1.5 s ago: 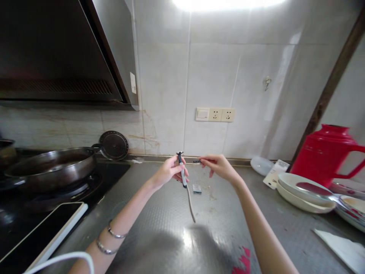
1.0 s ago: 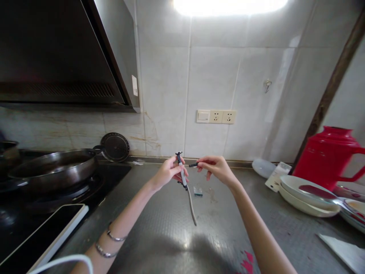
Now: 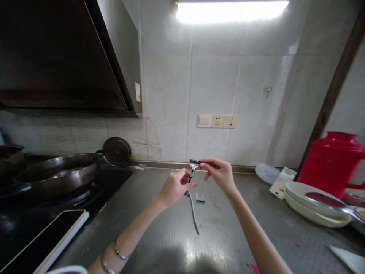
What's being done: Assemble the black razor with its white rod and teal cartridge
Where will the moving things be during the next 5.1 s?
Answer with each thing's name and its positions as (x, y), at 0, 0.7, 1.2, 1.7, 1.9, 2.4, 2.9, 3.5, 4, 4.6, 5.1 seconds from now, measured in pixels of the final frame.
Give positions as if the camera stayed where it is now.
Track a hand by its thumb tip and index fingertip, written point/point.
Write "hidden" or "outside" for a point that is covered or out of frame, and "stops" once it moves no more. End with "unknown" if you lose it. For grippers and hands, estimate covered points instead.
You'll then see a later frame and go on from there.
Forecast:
black and silver razor handle: (191, 177) (191, 179) (191, 180) (190, 181) (191, 181) (190, 182) (190, 182) (189, 182) (185, 178) (183, 174) (183, 175)
teal and black razor cartridge: (194, 161) (192, 164) (192, 164) (192, 164) (191, 164) (190, 164) (190, 165) (190, 165) (183, 157) (179, 155) (182, 157)
left hand: (199, 185)/(191, 181) (200, 186)/(193, 181) (200, 186)/(193, 182) (200, 186)/(193, 181) (200, 186)/(192, 181) (198, 184)/(189, 184) (197, 180)/(188, 184) (196, 179)/(189, 183) (188, 169)/(184, 167) (184, 165)/(187, 166) (185, 167)/(188, 168)
right hand: (202, 165)/(200, 162) (200, 166)/(198, 165) (200, 167)/(198, 165) (199, 167)/(197, 166) (199, 167)/(197, 166) (197, 167)/(195, 166) (197, 166)/(196, 166) (197, 166)/(195, 167) (202, 160)/(198, 158) (185, 181)/(185, 186) (182, 181)/(188, 188)

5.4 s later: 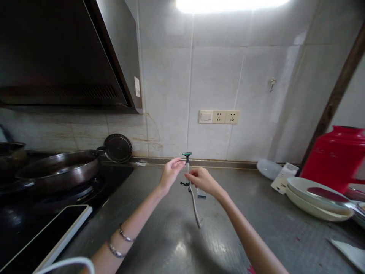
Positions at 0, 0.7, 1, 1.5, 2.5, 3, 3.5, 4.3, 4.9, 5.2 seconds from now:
black and silver razor handle: (188, 172) (187, 198) (186, 199) stops
teal and black razor cartridge: (186, 154) (183, 184) stops
teal and black razor cartridge: (183, 183) (183, 183) (183, 183) (183, 183) (183, 183) (183, 183) (187, 185) (206, 182) (207, 184) (204, 185)
left hand: (184, 162)/(183, 159) (176, 163)/(176, 161) (176, 163)/(176, 162) (176, 164)/(177, 163) (178, 178)/(179, 174) unknown
right hand: (186, 175)/(192, 184) (188, 202)/(191, 205) (187, 205)/(192, 208) (187, 206)/(192, 207) (201, 175)/(203, 181) (206, 172)/(204, 177) (206, 172)/(204, 177) (197, 182)/(194, 180) (197, 183)/(195, 183) (198, 182)/(196, 184)

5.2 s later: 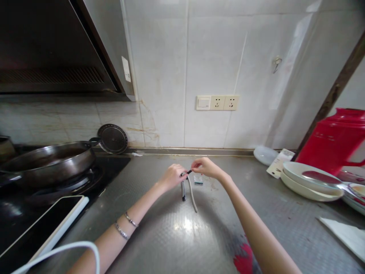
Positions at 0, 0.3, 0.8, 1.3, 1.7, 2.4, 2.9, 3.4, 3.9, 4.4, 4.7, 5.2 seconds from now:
teal and black razor cartridge: (186, 173) (187, 171) (186, 168) (183, 159) (185, 159) (197, 172) (198, 176) (196, 177) (193, 175) (190, 169) (191, 168) (198, 179)
left hand: (188, 175)/(188, 174) (190, 174)/(190, 172) (191, 171)/(191, 169) (184, 161)/(185, 159) (185, 163)/(187, 158) (171, 157)/(171, 158) (191, 174)/(191, 174) (196, 180)/(197, 182) (196, 178)/(196, 181) (191, 170)/(192, 172) (191, 169)/(192, 171) (187, 169)/(186, 170)
right hand: (194, 170)/(192, 172) (193, 170)/(191, 172) (190, 166)/(189, 168) (191, 164)/(189, 163) (189, 163)/(187, 160) (201, 172)/(200, 172) (201, 176)/(198, 174) (197, 176)/(191, 176) (195, 174)/(189, 173) (196, 174)/(194, 170) (195, 171)/(194, 171) (204, 179)/(202, 180)

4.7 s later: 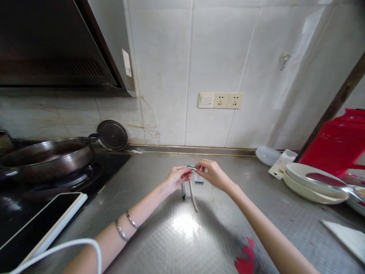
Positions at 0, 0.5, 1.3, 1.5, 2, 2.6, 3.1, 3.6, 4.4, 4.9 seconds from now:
black and silver razor handle: (183, 189) (183, 189) (183, 189) (183, 189) (183, 189) (184, 188) (181, 188) (236, 188) (247, 194) (247, 195)
teal and black razor cartridge: hidden hidden hidden hidden hidden (180, 175) (179, 175) (226, 172) (238, 180) (239, 180)
teal and black razor cartridge: (192, 167) (199, 178) (199, 177) (199, 177) (198, 177) hidden hidden (199, 179) stops
white rod-like toothbrush: (192, 193) (192, 193) (192, 193) (192, 193) (192, 193) (192, 193) (192, 193) (192, 193) (193, 191) (215, 189)
left hand: (193, 169)/(193, 170) (188, 168)/(187, 168) (188, 169)/(187, 169) (188, 170)/(187, 170) (190, 173)/(190, 173) (175, 164)/(174, 166) (163, 170)/(165, 174) (184, 192)/(181, 198) (194, 195)/(191, 195) (213, 196)/(210, 197)
right hand: (196, 171)/(195, 170) (204, 178)/(203, 180) (203, 177)/(202, 178) (203, 178)/(202, 179) (203, 178)/(201, 178) (186, 187)/(188, 190) (185, 189)/(184, 189) (233, 187)/(237, 194) (245, 193)/(249, 198) (225, 181)/(227, 193)

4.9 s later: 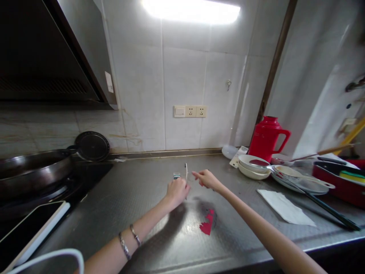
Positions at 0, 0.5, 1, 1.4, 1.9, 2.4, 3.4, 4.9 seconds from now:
teal and black razor cartridge: (177, 175) (177, 175) (177, 175) (177, 174) (177, 175) (193, 178) (223, 177) (222, 179)
white rod-like toothbrush: (186, 179) (199, 178) (221, 184) stops
clear plastic cartridge tray: (177, 176) (177, 176) (179, 174) (177, 176) (177, 176) (193, 179) (223, 178) (222, 180)
left hand: (185, 184)/(184, 187) (201, 187)/(198, 187) (182, 178)/(183, 170) (173, 180)/(176, 171) (173, 180)/(176, 172) (190, 184)/(189, 173) (187, 187)/(185, 178) (144, 184)/(142, 179)
right hand: (193, 172)/(196, 181) (198, 178)/(200, 186) (220, 180)/(224, 184) (217, 180)/(222, 184) (218, 178)/(225, 182) (209, 179)/(206, 172) (227, 181)/(222, 174) (193, 179)/(192, 176)

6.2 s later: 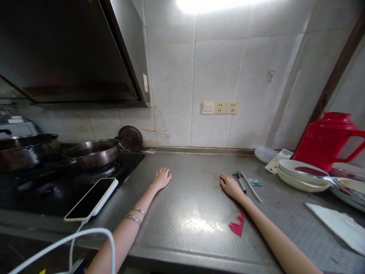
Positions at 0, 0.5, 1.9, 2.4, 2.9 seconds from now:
black and silver razor handle: (242, 183) (242, 183) (219, 167) (196, 169) (186, 177)
teal and black razor cartridge: (236, 174) (236, 174) (212, 157) (192, 158) (186, 165)
right hand: (222, 180)/(218, 179) (239, 174)/(242, 178) (219, 169)/(223, 173) (195, 171)/(198, 170) (198, 180)/(204, 185)

